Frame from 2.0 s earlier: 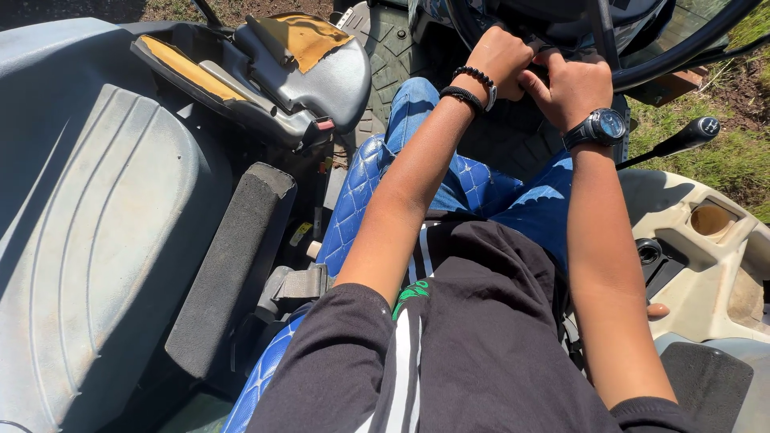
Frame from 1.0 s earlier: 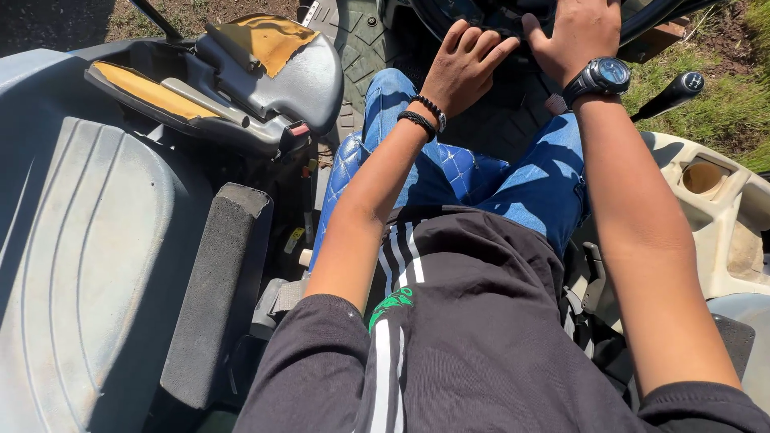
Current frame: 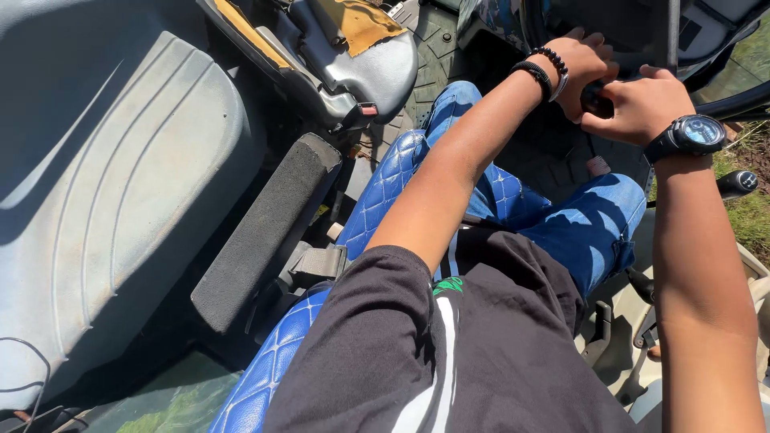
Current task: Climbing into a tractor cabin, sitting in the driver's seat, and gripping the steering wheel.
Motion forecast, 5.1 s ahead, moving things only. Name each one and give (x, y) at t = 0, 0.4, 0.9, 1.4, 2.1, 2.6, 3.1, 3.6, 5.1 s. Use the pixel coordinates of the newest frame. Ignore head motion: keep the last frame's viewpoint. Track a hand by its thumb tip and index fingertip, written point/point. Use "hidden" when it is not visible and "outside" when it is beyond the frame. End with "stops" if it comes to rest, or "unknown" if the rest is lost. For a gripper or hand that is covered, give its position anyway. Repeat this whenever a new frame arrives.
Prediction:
left hand: (575, 120)/(603, 73) (567, 104)/(568, 87) (579, 111)/(568, 86) (582, 106)/(562, 86) stops
right hand: (582, 120)/(603, 98) (569, 117)/(602, 117) (557, 130)/(598, 117) (552, 120)/(597, 118) (545, 123)/(594, 117) (540, 125)/(592, 117) (541, 122)/(594, 117) (546, 117)/(592, 114) (540, 122)/(594, 115)

